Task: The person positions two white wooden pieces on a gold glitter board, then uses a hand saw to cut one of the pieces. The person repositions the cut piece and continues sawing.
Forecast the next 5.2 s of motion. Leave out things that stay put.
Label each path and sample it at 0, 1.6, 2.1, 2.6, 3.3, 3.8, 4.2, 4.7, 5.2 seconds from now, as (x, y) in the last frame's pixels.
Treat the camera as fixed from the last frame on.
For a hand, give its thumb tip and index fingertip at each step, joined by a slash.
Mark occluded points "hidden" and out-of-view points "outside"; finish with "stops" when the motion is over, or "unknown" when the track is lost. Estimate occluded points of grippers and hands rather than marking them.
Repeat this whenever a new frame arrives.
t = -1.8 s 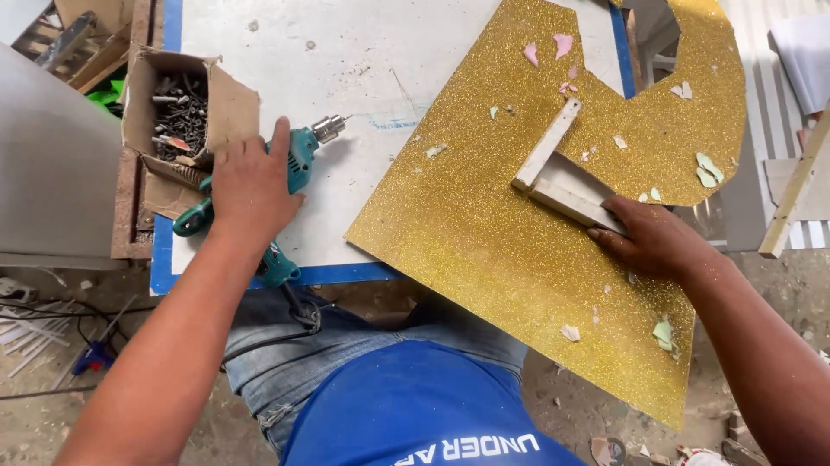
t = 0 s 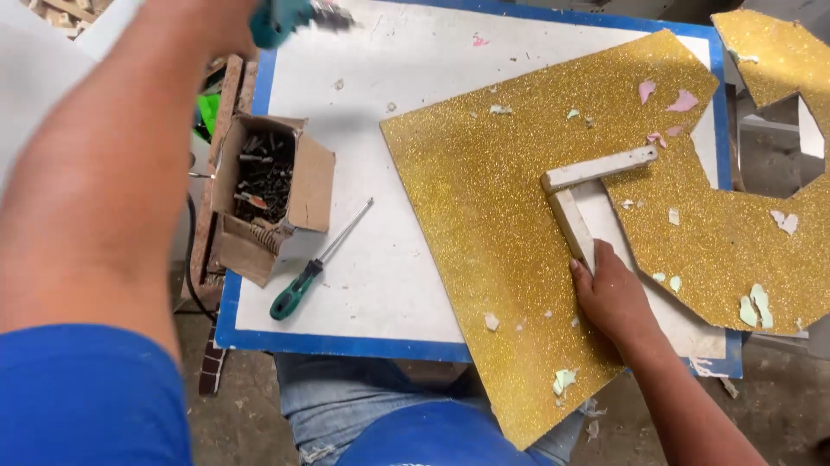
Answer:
gold glitter board shaped like a 5: (661, 201) (661, 201) (661, 201) (661, 201) (616, 232) (618, 212) (640, 234) (581, 268) (555, 292)
long white wooden strip: (586, 251) (558, 264) (538, 271) (546, 281) (550, 291) (550, 291) (550, 291) (550, 291) (470, 317)
short white wooden strip: (600, 168) (600, 168) (600, 168) (600, 168) (600, 168) (600, 168) (600, 168) (600, 168) (504, 171)
right hand: (572, 262)/(588, 261) (544, 257)/(557, 238) (525, 269)/(542, 241) (533, 312)/(553, 274) (674, 365)/(720, 367) outside outside (752, 431)/(760, 446) (571, 251)/(589, 218)

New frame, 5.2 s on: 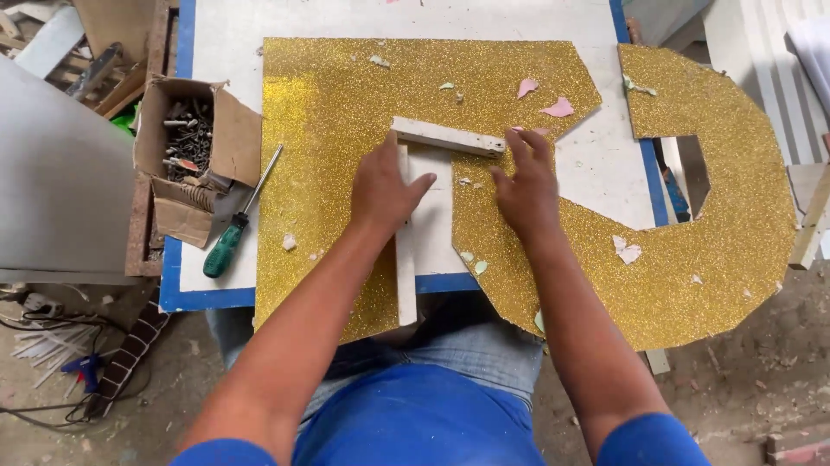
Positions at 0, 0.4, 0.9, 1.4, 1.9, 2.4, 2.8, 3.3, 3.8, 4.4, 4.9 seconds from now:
left hand: (426, 182)/(392, 136) (413, 162)/(383, 134) (412, 169)/(392, 153) (413, 168)/(391, 153) (410, 169)/(390, 153) (407, 170)/(392, 156) (405, 150)/(399, 129) (402, 144)/(400, 133) (400, 143)/(399, 132) (387, 138)/(398, 129) (386, 142)/(397, 129)
right hand: (496, 171)/(505, 136) (473, 146)/(464, 129) (482, 147)/(470, 124) (482, 148)/(467, 127) (486, 151)/(466, 127) (486, 148)/(464, 126) (486, 144)/(464, 125) (477, 142)/(464, 123) stops

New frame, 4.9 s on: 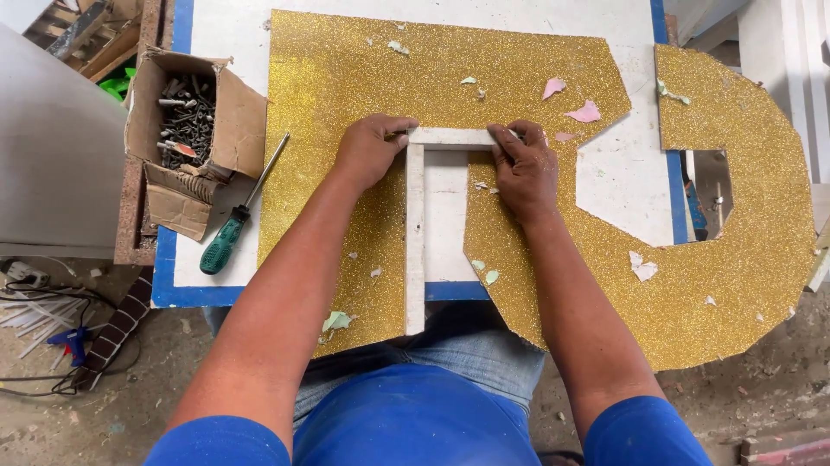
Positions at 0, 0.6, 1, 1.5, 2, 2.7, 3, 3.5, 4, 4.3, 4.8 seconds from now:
short white wooden strip: (463, 137) (462, 137) (461, 136) (463, 138) (462, 137) (454, 122) (456, 118) (458, 134) (460, 137) stops
left hand: (401, 137)/(414, 123) (396, 145)/(413, 124) (394, 145)/(411, 125) (380, 140)/(407, 125) (379, 135)/(407, 126) (378, 136)/(401, 117) (380, 139)/(398, 116) (390, 142)/(406, 125) (395, 145)/(407, 127) (391, 143)/(406, 122) (381, 162)/(389, 108)
right hand: (494, 143)/(488, 123) (495, 144)/(488, 124) (494, 143)/(488, 124) (493, 144)/(487, 125) (495, 144)/(487, 125) (476, 139)/(488, 114) (489, 123)/(483, 109) (490, 138)/(483, 117) (499, 148)/(498, 116) stops

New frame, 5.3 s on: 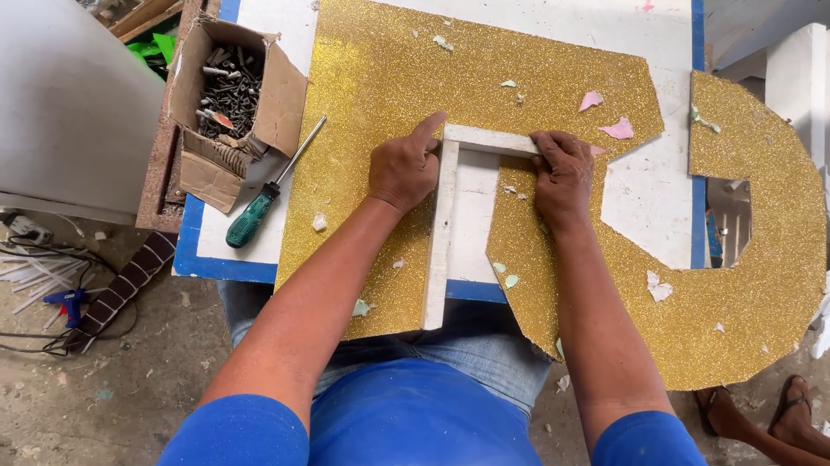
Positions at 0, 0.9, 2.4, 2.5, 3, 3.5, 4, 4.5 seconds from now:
left hand: (421, 161)/(440, 115) (420, 147)/(435, 100) (479, 141)/(482, 141) (478, 141)/(481, 142) (479, 140)/(481, 141) (479, 144)/(480, 137) (483, 151)/(478, 134) (485, 154)/(479, 137)
right hand: (536, 157)/(531, 136) (536, 156)/(532, 138) (538, 157)/(534, 139) (539, 157)/(534, 138) (539, 156)/(535, 137) (692, 221)/(708, 206) (789, 383)/(801, 374) (749, 355)/(753, 342)

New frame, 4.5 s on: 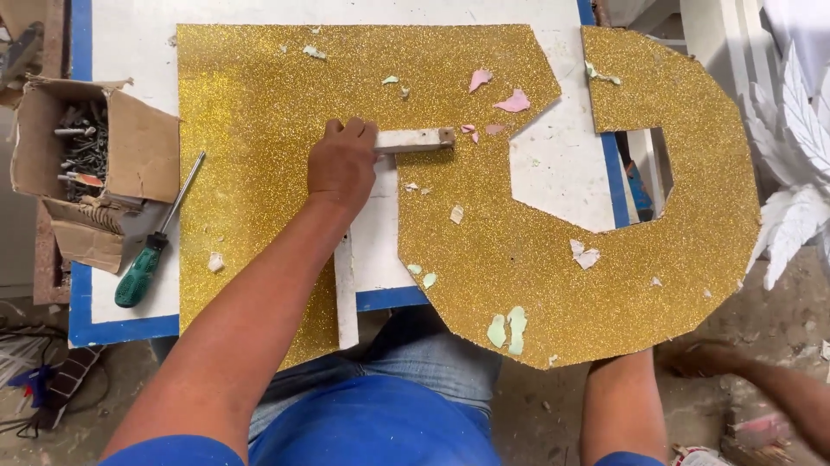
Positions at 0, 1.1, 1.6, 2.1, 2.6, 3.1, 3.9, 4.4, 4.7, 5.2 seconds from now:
hand saw with blue handle: (637, 189) (714, 327) (793, 428) (434, 192) (397, 188) (395, 187) (396, 184) (395, 183) (392, 186) (393, 179)
left hand: (378, 153)/(368, 138) (375, 150)/(368, 139) (379, 151)/(367, 140) (385, 144)/(368, 140) (389, 137)/(371, 139) (388, 139)/(370, 136) (388, 135)/(385, 130) stops
right hand: (693, 300)/(697, 286) (695, 360)/(706, 364) (821, 404)/(822, 413) (450, 297)/(450, 269) (406, 296)/(424, 259) (397, 292)/(419, 249) (403, 289)/(421, 248) (402, 291)/(422, 248) (397, 292)/(418, 247) (398, 285)/(419, 242)

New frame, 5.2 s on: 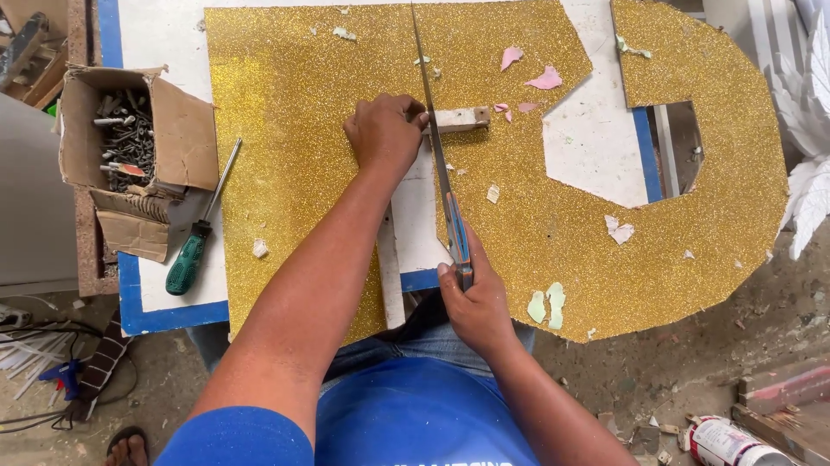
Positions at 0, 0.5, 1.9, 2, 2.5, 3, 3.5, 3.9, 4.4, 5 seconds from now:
right hand: (448, 265)/(465, 223) (447, 264)/(465, 220) (439, 244)/(458, 202) (440, 245)/(459, 205) (435, 241)/(458, 195) (441, 242)/(460, 203) (444, 256)/(460, 215) (445, 259)/(461, 218) (447, 274)/(464, 235) (451, 275)/(464, 237)

